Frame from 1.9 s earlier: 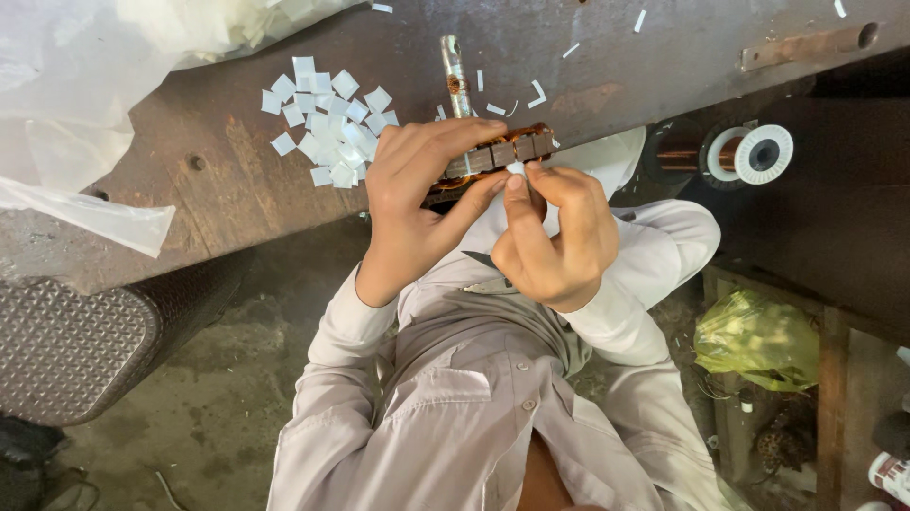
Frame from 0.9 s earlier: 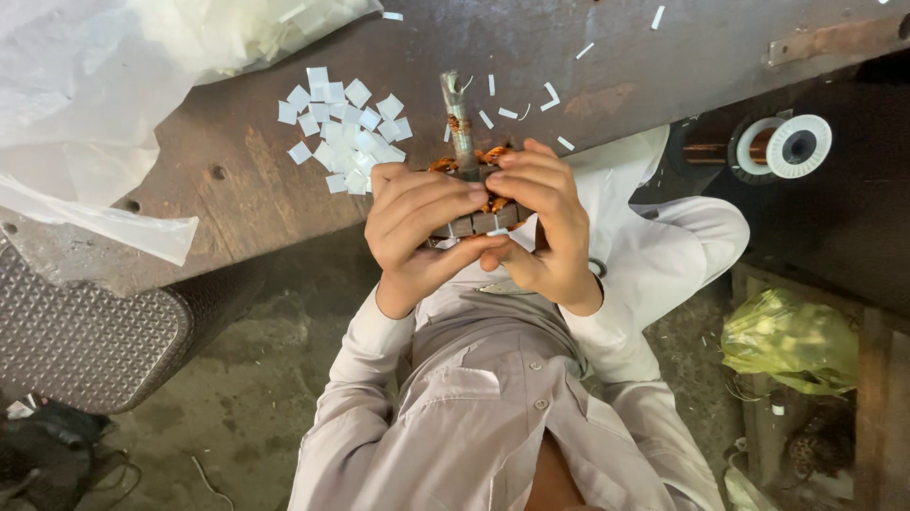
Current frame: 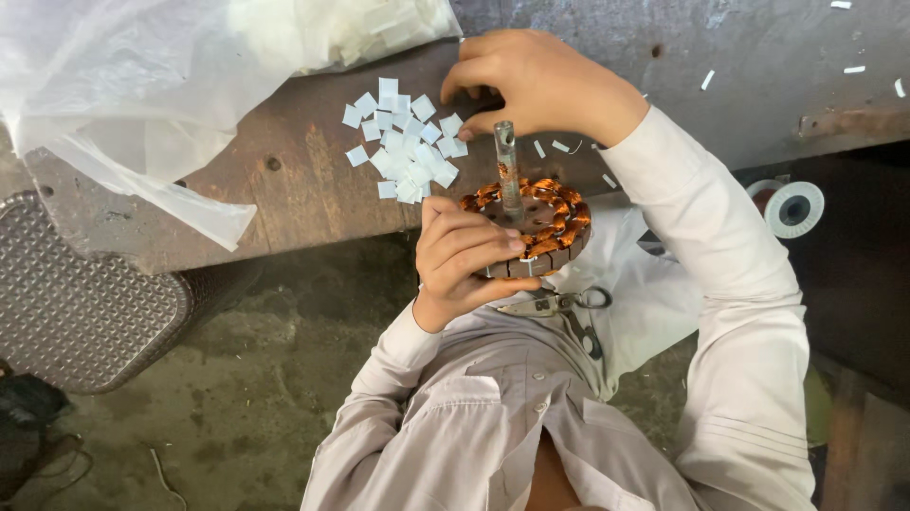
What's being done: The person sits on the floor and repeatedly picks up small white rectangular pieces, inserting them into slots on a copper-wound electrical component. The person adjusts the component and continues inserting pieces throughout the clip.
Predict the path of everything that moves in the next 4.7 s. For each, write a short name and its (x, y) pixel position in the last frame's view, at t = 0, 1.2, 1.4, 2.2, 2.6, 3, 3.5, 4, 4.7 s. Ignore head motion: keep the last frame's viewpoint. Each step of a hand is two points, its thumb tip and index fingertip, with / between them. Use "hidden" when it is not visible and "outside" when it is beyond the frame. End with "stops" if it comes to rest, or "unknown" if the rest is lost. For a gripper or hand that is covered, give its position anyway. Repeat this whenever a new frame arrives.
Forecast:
copper-wound stator with metal shaft: (520, 227) (506, 195) (503, 196) (510, 199) (512, 199) (511, 199) (512, 194) (515, 221) (509, 213)
small white insulation piece: hidden (556, 221) (542, 215) (552, 210) (552, 215) (547, 212) (552, 200) (539, 238) hidden
left hand: (542, 285)/(513, 242) (523, 217)/(503, 174) (519, 220)/(507, 173) (534, 223)/(523, 175) (535, 221)/(525, 174) (537, 220)/(528, 175) (533, 215)/(535, 171) (542, 245)/(514, 201) (528, 242)/(499, 194)
right hand: (464, 130)/(456, 97) (563, 221)/(577, 224) (556, 220)/(561, 222) (562, 214)/(572, 215) (573, 215)/(570, 219) (566, 214)/(564, 217) (560, 218)/(553, 202) (514, 266)/(553, 180) (593, 235)/(603, 167)

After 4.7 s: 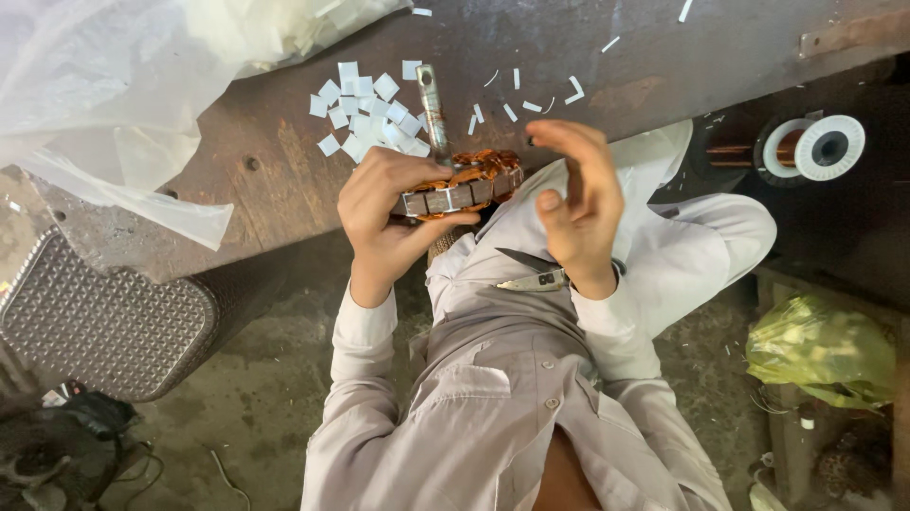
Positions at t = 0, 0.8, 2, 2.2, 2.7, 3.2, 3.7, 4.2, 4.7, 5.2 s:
copper-wound stator with metal shaft: (452, 189) (482, 135) (478, 140) (475, 143) (477, 147) (481, 152) (486, 160) (486, 157) (479, 142) (486, 150)
left hand: (479, 216)/(437, 170) (490, 160)/(450, 125) (508, 178)/(496, 156) (499, 178)/(496, 164) (503, 182)/(488, 170) (511, 188)/(493, 132) (515, 196)/(505, 137) (516, 194)/(494, 135) (506, 130)/(497, 119) (489, 134)/(492, 115)
right hand: (535, 198)/(544, 127) (529, 150)/(541, 129) (516, 162)/(521, 135) (514, 161)/(518, 141) (501, 170)/(512, 146) (516, 170)/(525, 155) (507, 177)/(520, 167) (501, 173)/(522, 159) (513, 153)/(524, 143) (510, 161)/(531, 147)

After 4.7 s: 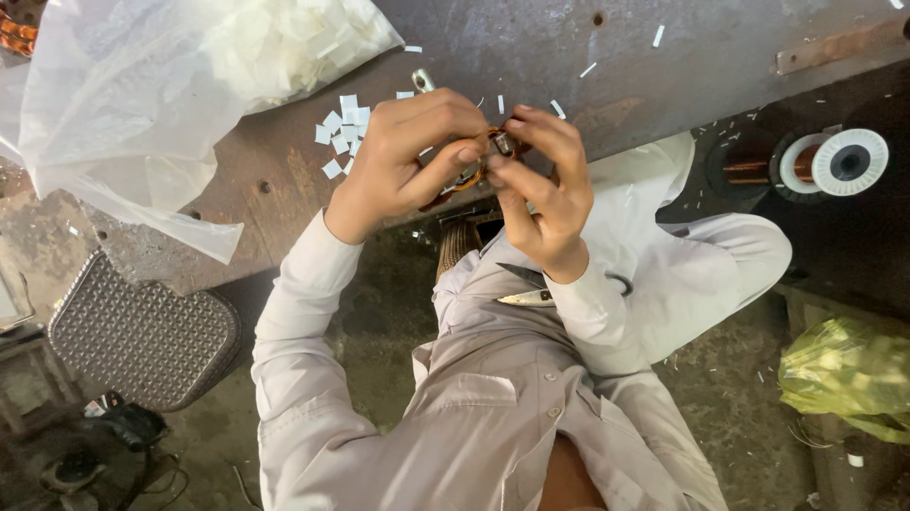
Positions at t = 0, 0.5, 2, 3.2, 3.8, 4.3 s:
left hand: (480, 150)/(474, 140) (468, 154)/(470, 138) (457, 129)/(462, 114) (451, 125)/(459, 114) (451, 131)/(472, 125) (458, 135)/(485, 118)
right hand: (495, 172)/(500, 162) (489, 178)/(506, 165) (502, 160)/(494, 152) (506, 134)/(501, 121) (510, 132)/(518, 123) (506, 147)/(517, 144)

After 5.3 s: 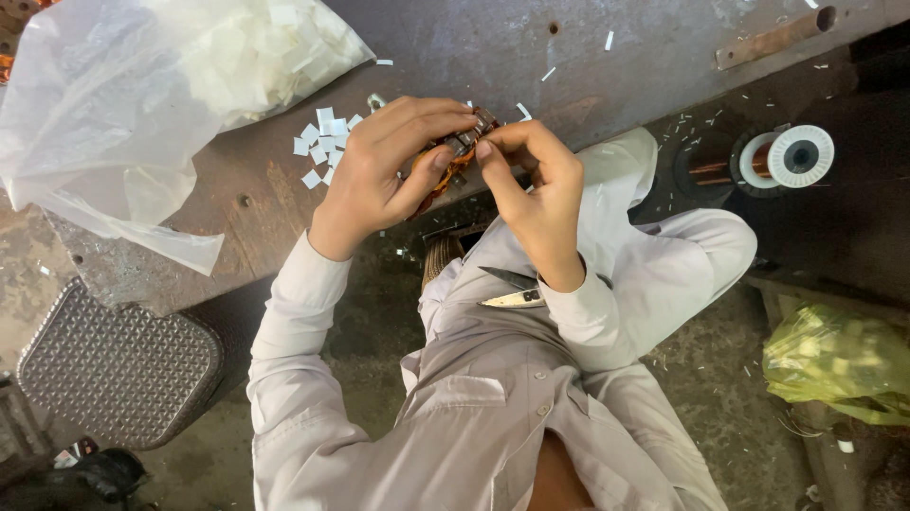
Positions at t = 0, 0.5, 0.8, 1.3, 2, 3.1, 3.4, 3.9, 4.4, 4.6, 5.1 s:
left hand: (448, 151)/(462, 120) (430, 168)/(434, 148) (442, 175)/(437, 154) (448, 168)/(430, 148) (430, 172)/(439, 136) (441, 177)/(434, 165) (434, 178)/(431, 165) (433, 175)/(431, 163) (436, 179)/(435, 171) (441, 177)/(435, 168) (457, 181)/(442, 174)
right hand: (483, 146)/(489, 147) (453, 171)/(462, 157) (441, 179)/(459, 166) (454, 168)/(471, 161) (465, 176)/(465, 159) (474, 178)/(467, 168) (473, 178)/(465, 163) (479, 85)/(469, 76) (336, 118)/(310, 112) (331, 122)/(318, 118) (446, 78)/(432, 68)

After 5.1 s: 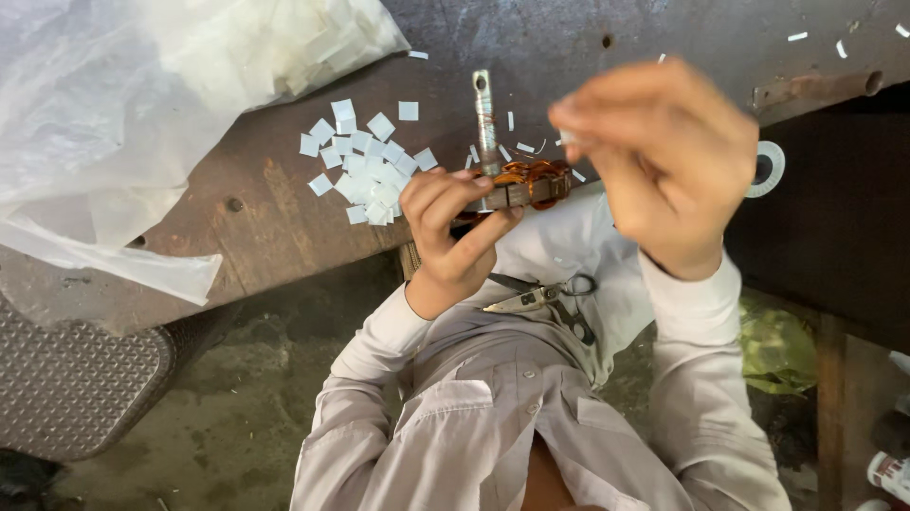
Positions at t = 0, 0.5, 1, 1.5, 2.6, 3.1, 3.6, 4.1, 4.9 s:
small white insulation piece: (567, 136) (553, 214) (540, 211) (542, 212) (545, 197) (550, 191) (544, 191) stops
left hand: (517, 208)/(517, 209) (506, 203)/(513, 211) (507, 204)/(513, 210) (508, 206)/(520, 208) (528, 208)/(515, 164) (516, 217)/(517, 162) (519, 210)/(515, 158) (527, 204)/(515, 164) (530, 204)/(520, 168)
right hand: (571, 125)/(568, 119) (566, 220)/(564, 221) (550, 217)/(554, 218) (550, 218)/(551, 215) (549, 207)/(549, 207) (555, 197)/(551, 200) (563, 210)/(548, 194) (559, 202)/(550, 204) (552, 211)/(544, 207)

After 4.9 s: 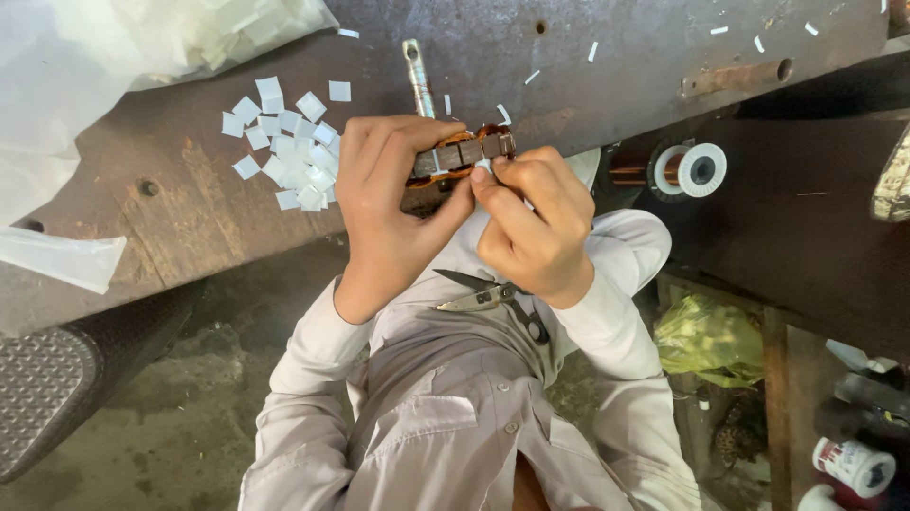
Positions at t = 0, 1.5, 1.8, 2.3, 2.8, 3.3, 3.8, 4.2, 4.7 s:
copper-wound stator with metal shaft: (441, 156) (449, 173) (448, 164) (456, 158) (467, 162) (432, 140) (472, 138) (475, 149) (498, 140)
small white insulation piece: (483, 166) (478, 186) (477, 185) (485, 178) (504, 161) (489, 160) (543, 96) (551, 103) (575, 201)
left hand: (471, 175)/(452, 132) (469, 187)/(457, 147) (470, 184)/(456, 140) (473, 183)/(462, 137) (484, 175)/(480, 133) (441, 168)/(400, 98) (475, 182)/(464, 89) (476, 175)/(475, 125) (495, 169)/(495, 152)
right hand: (497, 182)/(486, 177) (492, 198)/(480, 187) (502, 194)/(483, 183) (500, 184)/(486, 170) (511, 170)/(508, 169) (497, 168)/(502, 155) (550, 107)/(552, 92) (558, 111)/(557, 102) (572, 194)/(587, 185)

